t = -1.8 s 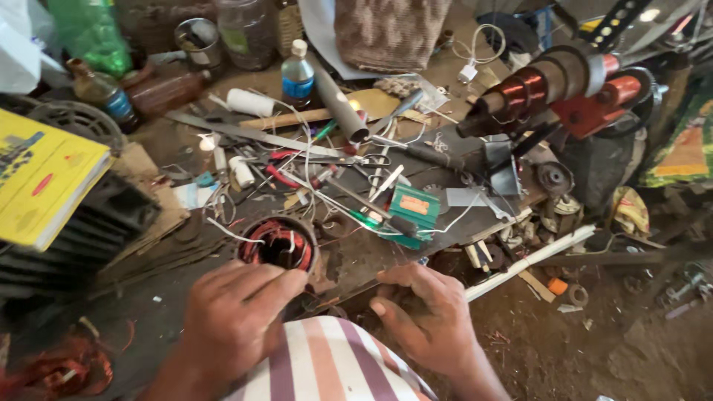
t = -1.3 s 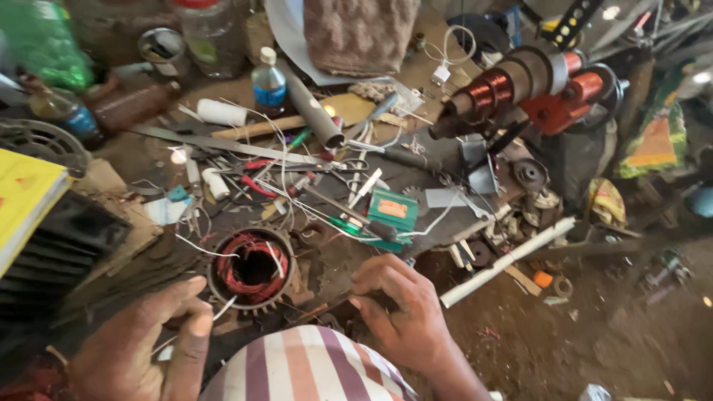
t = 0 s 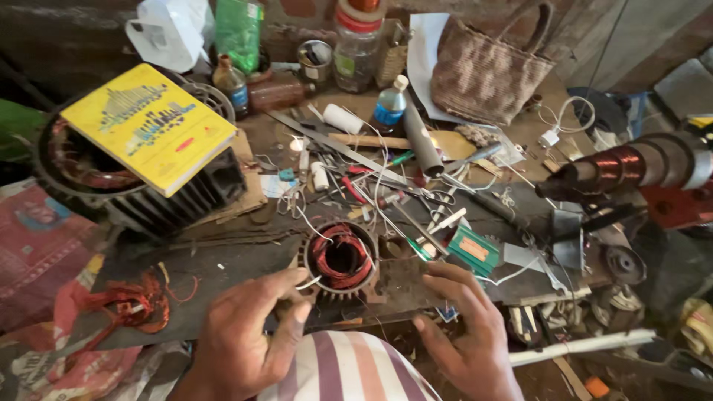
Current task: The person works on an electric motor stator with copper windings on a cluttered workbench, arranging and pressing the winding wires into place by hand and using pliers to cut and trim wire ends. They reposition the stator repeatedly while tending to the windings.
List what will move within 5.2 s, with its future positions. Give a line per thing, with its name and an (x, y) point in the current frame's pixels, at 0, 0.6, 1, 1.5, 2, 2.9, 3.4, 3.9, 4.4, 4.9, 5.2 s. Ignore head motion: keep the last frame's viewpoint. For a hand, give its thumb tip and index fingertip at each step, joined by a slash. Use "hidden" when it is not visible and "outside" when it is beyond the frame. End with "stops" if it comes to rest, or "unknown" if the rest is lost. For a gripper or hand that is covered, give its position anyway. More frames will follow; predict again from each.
left hand: (302, 307)/(299, 272) (289, 319)/(281, 294) (315, 346)/(301, 322) (336, 349)/(318, 326) (334, 349)/(317, 326) (299, 347)/(287, 336) (277, 278)/(281, 271) (271, 278)/(271, 266) (284, 279)/(286, 267) (330, 277)/(333, 265) (344, 277)/(348, 262)
right hand: (420, 319)/(428, 277) (396, 296)/(395, 267) (371, 305)/(369, 287) (415, 315)/(402, 274) (410, 305)/(402, 281) (383, 269)/(371, 250) (374, 266)/(367, 258) (369, 261)/(366, 254) (372, 253)/(369, 249) (403, 257)/(390, 258) (408, 276)/(399, 265)

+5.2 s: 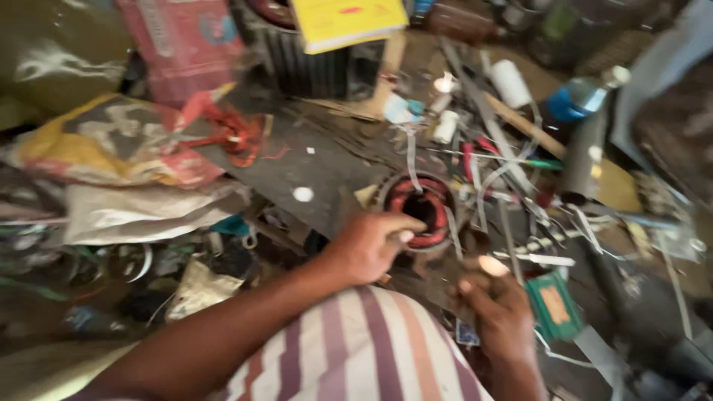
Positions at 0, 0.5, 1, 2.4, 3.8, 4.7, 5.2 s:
left hand: (409, 240)/(421, 230) (425, 261)/(432, 256) (426, 269)/(426, 260) (383, 205)/(381, 199) (376, 251)/(381, 244) (374, 221)/(379, 217) (408, 179)/(408, 173)
right hand: (468, 285)/(466, 269) (459, 285)/(457, 277) (435, 271)/(435, 265) (443, 260)/(445, 253) (483, 285)/(489, 274) (483, 255)/(488, 252) (487, 247)/(512, 239)

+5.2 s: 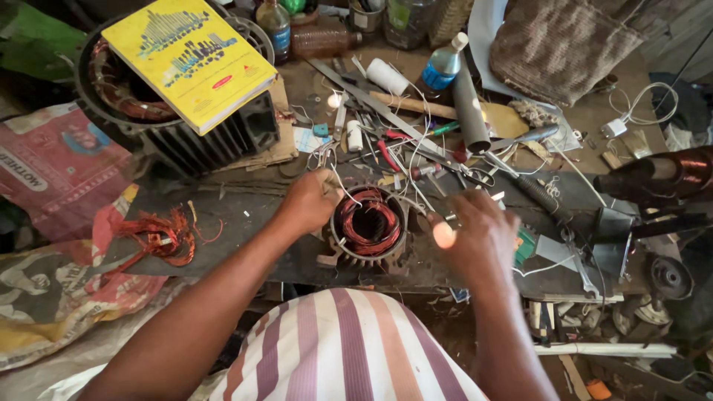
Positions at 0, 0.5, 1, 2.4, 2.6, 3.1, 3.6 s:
left hand: (341, 192)/(338, 187) (351, 207)/(351, 200) (363, 209)/(360, 203) (389, 258)/(404, 256) (369, 218)/(379, 208) (344, 190)/(345, 186) (370, 174)/(371, 162)
right hand: (428, 218)/(443, 201) (369, 196)/(382, 165) (389, 193)/(384, 189) (420, 229)/(413, 210) (456, 224)/(464, 205) (459, 181)/(466, 178) (363, 162)/(369, 154)

